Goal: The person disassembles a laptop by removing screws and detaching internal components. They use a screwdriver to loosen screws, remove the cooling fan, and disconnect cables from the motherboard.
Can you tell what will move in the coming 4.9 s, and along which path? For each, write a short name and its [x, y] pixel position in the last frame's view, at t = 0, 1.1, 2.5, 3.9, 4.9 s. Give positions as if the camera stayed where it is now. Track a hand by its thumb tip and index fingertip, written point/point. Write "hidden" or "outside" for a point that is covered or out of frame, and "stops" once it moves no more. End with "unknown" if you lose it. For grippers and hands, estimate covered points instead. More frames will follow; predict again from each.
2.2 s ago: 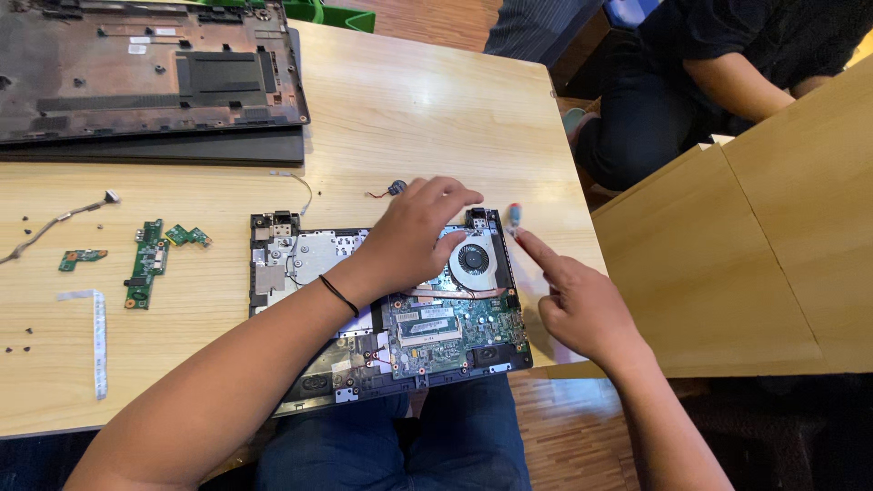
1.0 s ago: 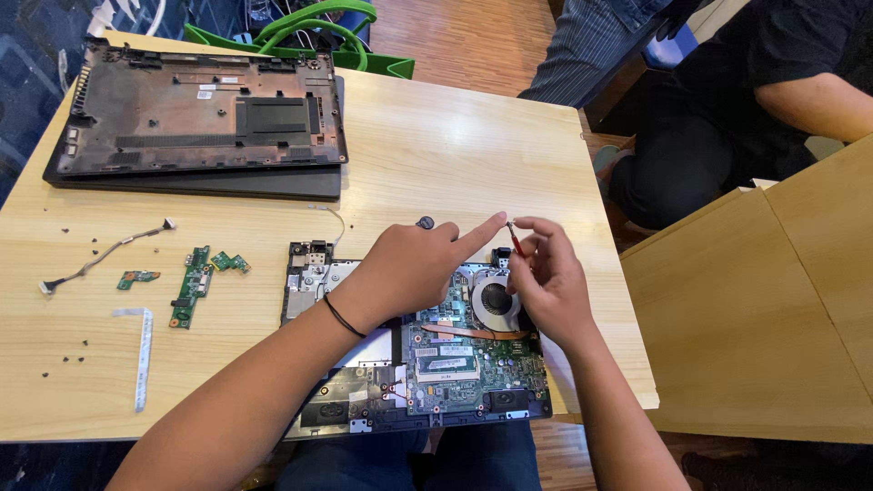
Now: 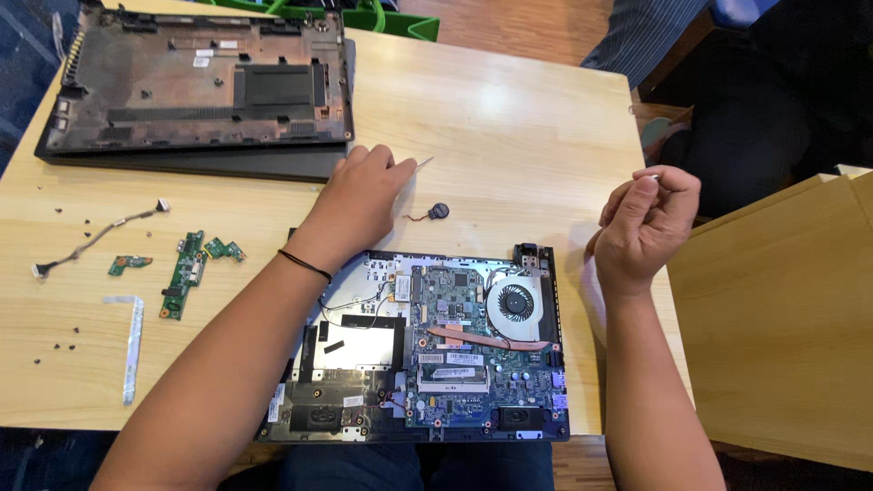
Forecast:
blue screwdriver with red cap: [417, 166] [420, 177] [390, 190] stops
thin red tool with metal tip: [595, 245] [576, 155] [547, 200] [542, 206] [533, 218]
black coin cell battery with wire: [438, 211] [438, 211] [513, 221] [510, 226] [509, 244]
left hand: [382, 198]/[405, 178] [403, 216]/[420, 212] [473, 227]/[483, 212] [478, 248]/[486, 231] [483, 272]/[487, 255]
right hand: [652, 182]/[640, 175] [578, 174]/[566, 183] [518, 228]/[511, 215] [515, 228]/[506, 217] [512, 239]/[509, 237]

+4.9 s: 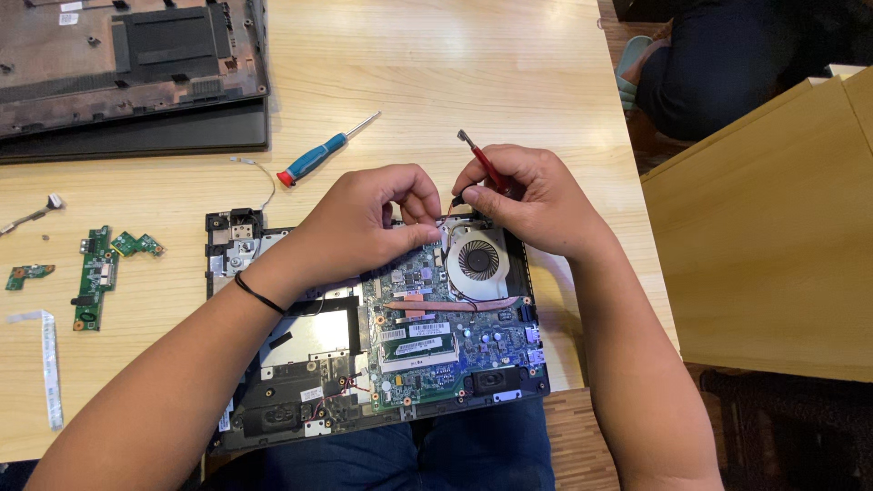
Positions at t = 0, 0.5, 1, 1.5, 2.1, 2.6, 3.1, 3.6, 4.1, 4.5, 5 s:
thin red tool with metal tip: [486, 164] [558, 269] [551, 291] [540, 294] [539, 298] [538, 296] [540, 297] [536, 295] [541, 302] [559, 312] [599, 334]
black coin cell battery with wire: [461, 198] [525, 302] [523, 312] hidden hidden hidden hidden hidden hidden hidden hidden
left hand: [435, 233]/[438, 214] [502, 341]/[488, 340] [497, 334]/[498, 341] [502, 329]/[505, 335] [499, 345]/[498, 342] [504, 343]/[504, 342] [505, 338]/[501, 342] [511, 332]/[499, 333] [506, 331]/[507, 332] [510, 327]/[515, 336] [507, 330]/[512, 342]
right hand: [464, 191]/[460, 189] [527, 301]/[525, 295] [530, 308]/[527, 309] [536, 309]/[528, 307] [534, 311]/[528, 306] [536, 310]/[529, 307] [539, 309]/[529, 307] [536, 308]/[525, 305] [538, 314]/[530, 306] [552, 321]/[543, 308] [577, 339]/[572, 328]

